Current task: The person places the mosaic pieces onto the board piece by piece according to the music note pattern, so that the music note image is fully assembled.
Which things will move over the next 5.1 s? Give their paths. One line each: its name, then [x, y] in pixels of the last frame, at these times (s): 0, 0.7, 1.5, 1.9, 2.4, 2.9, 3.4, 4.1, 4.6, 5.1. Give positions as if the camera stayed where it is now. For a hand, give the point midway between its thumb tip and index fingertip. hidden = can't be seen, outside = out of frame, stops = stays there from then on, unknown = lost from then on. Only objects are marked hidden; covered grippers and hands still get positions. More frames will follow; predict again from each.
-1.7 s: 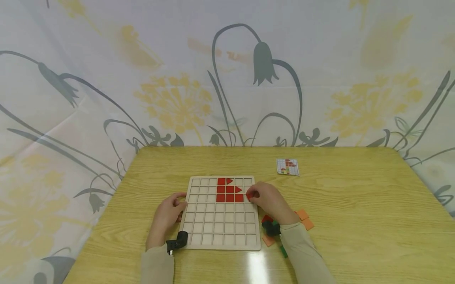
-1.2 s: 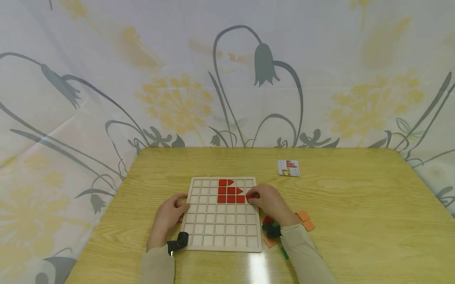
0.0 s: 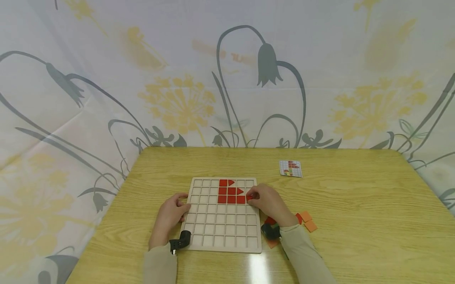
right hand: [249, 200] [249, 199] [253, 194] [257, 193] [267, 199] [283, 204] [302, 209] [305, 215] [307, 217] [306, 213]

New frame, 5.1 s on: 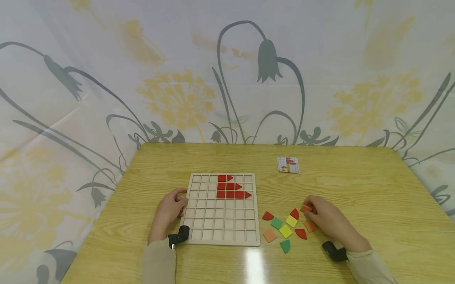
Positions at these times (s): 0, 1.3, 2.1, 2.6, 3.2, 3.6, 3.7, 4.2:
orange square tile: [306, 208] [282, 201] [267, 197] [256, 194] [248, 191] [239, 195] [235, 195] [224, 198]
right hand: [303, 208] [279, 200] [266, 193] [256, 190] [248, 187] [239, 190] [236, 191] [224, 195]

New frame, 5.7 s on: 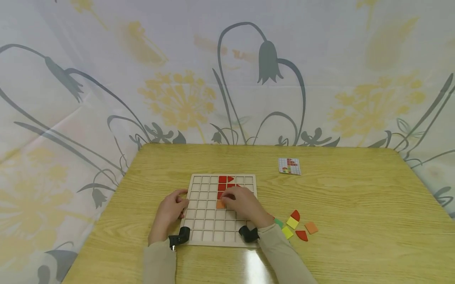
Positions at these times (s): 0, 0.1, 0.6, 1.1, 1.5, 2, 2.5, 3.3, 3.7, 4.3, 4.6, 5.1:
green square tile: [276, 224] [276, 224] [276, 224] [276, 224] [276, 224] [276, 224] [276, 224] [276, 224] [277, 223] [277, 223] [278, 222] [271, 214]
right hand: [223, 199] [224, 199] [228, 198] [237, 197] [245, 198] [257, 200] [270, 203] [279, 222] [277, 223] [277, 222] [278, 219] [271, 213]

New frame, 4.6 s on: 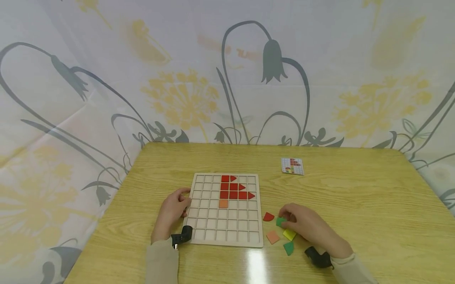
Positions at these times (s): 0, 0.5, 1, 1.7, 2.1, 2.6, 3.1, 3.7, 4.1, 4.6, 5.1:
green square tile: [281, 222] [273, 214] [258, 213] [235, 211] [224, 212] stops
right hand: [281, 219] [273, 213] [258, 210] [234, 207] [224, 207] [223, 209] [223, 210] [227, 210] [236, 210] [251, 206] [261, 208]

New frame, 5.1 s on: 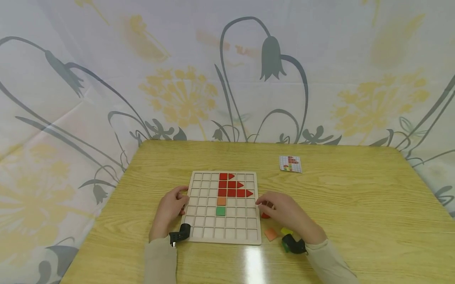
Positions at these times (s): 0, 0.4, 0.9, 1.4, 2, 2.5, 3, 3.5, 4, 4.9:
orange square tile: [312, 225] [312, 225] [312, 225] [312, 225] [312, 225] [312, 225] [313, 223] [288, 217] [253, 219] [225, 214]
right hand: [260, 206] [264, 210] [276, 215] [286, 219] [299, 219] [310, 222] [311, 223] [287, 216] [252, 217] [226, 210]

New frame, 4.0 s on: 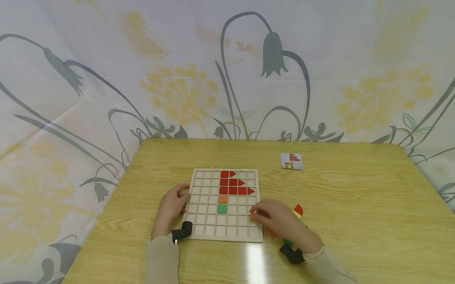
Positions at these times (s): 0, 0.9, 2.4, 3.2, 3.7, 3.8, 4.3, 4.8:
orange square tile: [255, 217] [227, 212] [223, 216] stops
right hand: [254, 215] [227, 208] [229, 209] [252, 209] [271, 212] [277, 213] [296, 222] [302, 229]

